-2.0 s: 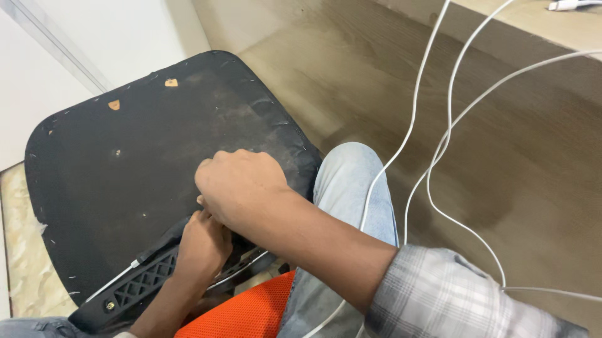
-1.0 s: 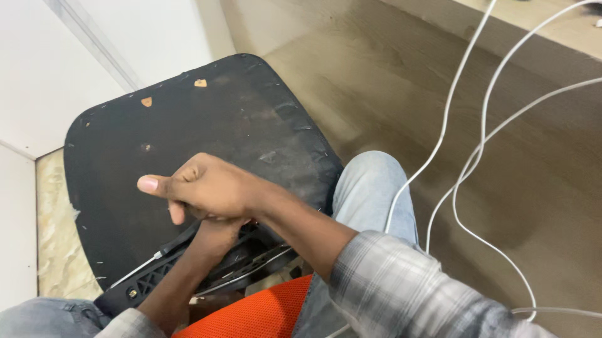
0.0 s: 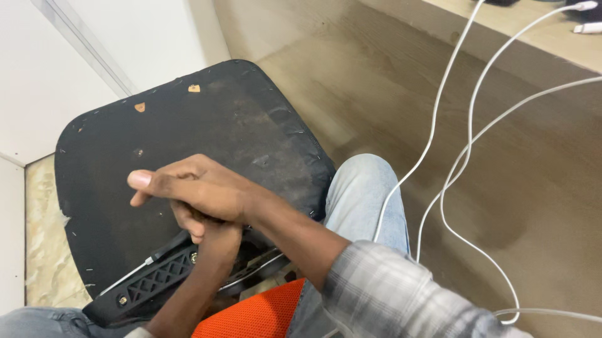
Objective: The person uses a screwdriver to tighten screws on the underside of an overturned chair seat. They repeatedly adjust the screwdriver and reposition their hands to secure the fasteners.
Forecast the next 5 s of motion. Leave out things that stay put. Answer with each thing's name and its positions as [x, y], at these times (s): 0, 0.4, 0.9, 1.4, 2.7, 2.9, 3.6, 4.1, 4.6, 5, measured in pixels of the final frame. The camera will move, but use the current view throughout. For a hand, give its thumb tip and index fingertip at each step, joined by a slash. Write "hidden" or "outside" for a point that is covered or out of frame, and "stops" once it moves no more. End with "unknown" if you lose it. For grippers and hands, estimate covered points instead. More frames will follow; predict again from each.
left hand: [243, 204]/[239, 193] [250, 199]/[239, 192] [250, 218]/[242, 202] [252, 213]/[249, 197] [248, 207]/[243, 200] [247, 209]/[244, 202] [241, 200]/[234, 201] [253, 201]/[247, 195] [242, 214]/[249, 204] [240, 203]/[242, 196]
right hand: [141, 183]/[150, 214] [177, 149]/[166, 166] [156, 154]/[160, 187] [146, 183]/[165, 219] [137, 201]/[162, 236] [170, 157]/[174, 196] [155, 153]/[160, 192] [187, 142]/[187, 180] [163, 234]/[170, 229] [156, 158]/[171, 198]

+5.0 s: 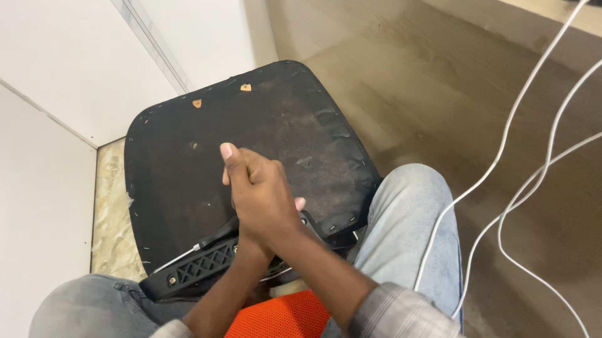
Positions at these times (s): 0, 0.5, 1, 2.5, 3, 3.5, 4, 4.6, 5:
screwdriver with black and red handle: hidden hidden hidden [280, 202] [279, 211] [273, 213] hidden hidden hidden
left hand: [288, 202]/[289, 194] [285, 205]/[283, 202] [284, 210]/[288, 208] [233, 285]/[204, 221] [221, 286]/[203, 223] [266, 235]/[265, 224] [266, 238]/[268, 232] [266, 238]/[267, 228] [274, 221]/[269, 205]
right hand: [224, 152]/[231, 190] [209, 163]/[219, 198] [196, 169]/[206, 199] [288, 205]/[289, 190] [279, 209]/[276, 191] [272, 220]/[268, 213] [246, 221]/[270, 212] [262, 230]/[260, 207] [243, 218]/[251, 205]

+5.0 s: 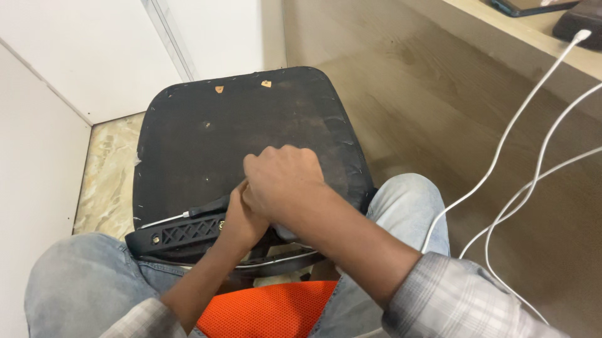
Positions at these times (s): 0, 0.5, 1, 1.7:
left hand: [279, 197]/[275, 182] [281, 188]/[276, 179] [279, 199]/[279, 190] [253, 163]/[249, 150]
right hand: [255, 185]/[262, 175] [217, 127]/[224, 161] [200, 150]/[208, 186] [234, 164]/[240, 153]

